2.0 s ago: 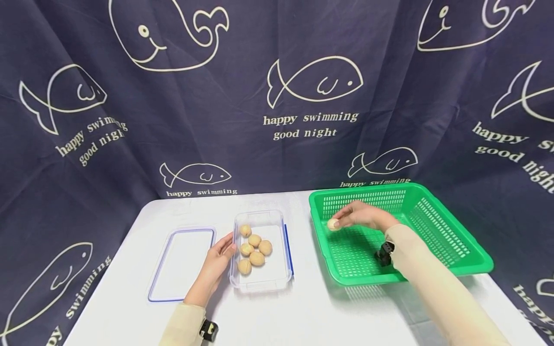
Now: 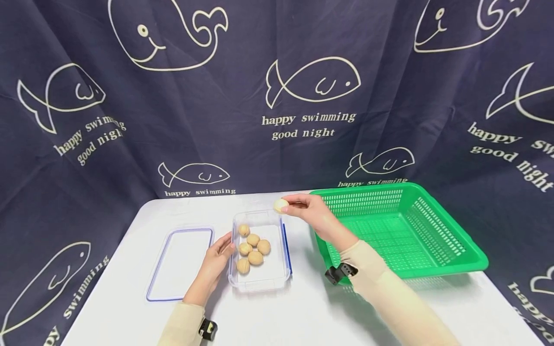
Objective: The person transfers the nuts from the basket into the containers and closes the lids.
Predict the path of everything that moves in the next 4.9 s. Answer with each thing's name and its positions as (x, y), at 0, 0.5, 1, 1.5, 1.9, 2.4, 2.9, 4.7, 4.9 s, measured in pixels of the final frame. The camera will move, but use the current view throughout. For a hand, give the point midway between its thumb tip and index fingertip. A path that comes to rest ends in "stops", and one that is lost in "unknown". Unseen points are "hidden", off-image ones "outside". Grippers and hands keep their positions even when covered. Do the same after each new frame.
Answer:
pale walnut: (280, 206) (260, 218) (253, 243) (254, 261) (252, 271) stops
left hand: (238, 240) (237, 240) (238, 240) (238, 240) (238, 240) (238, 240) (224, 233) (168, 251) unknown
right hand: (287, 206) (266, 219) (259, 245) (259, 262) (258, 272) (260, 268) (254, 252) (200, 281) (199, 282)

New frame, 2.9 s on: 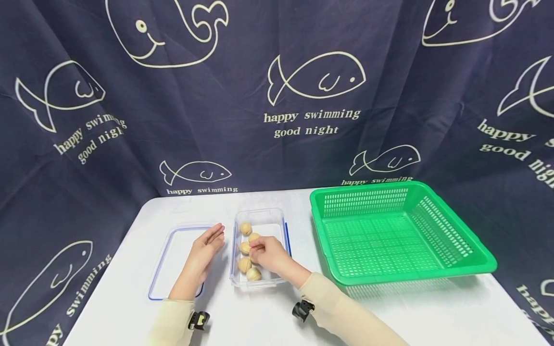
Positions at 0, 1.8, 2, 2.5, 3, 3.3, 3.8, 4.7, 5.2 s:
clear lid with blue rim: (180, 262) (184, 263) (184, 263) (184, 257) (194, 234) (206, 219) (230, 203) (238, 209) (251, 233)
left hand: (225, 232) (170, 250) unknown
right hand: (256, 253) (201, 281) (200, 282) (199, 275) (217, 249) (235, 234) (264, 212) (284, 209) (287, 221)

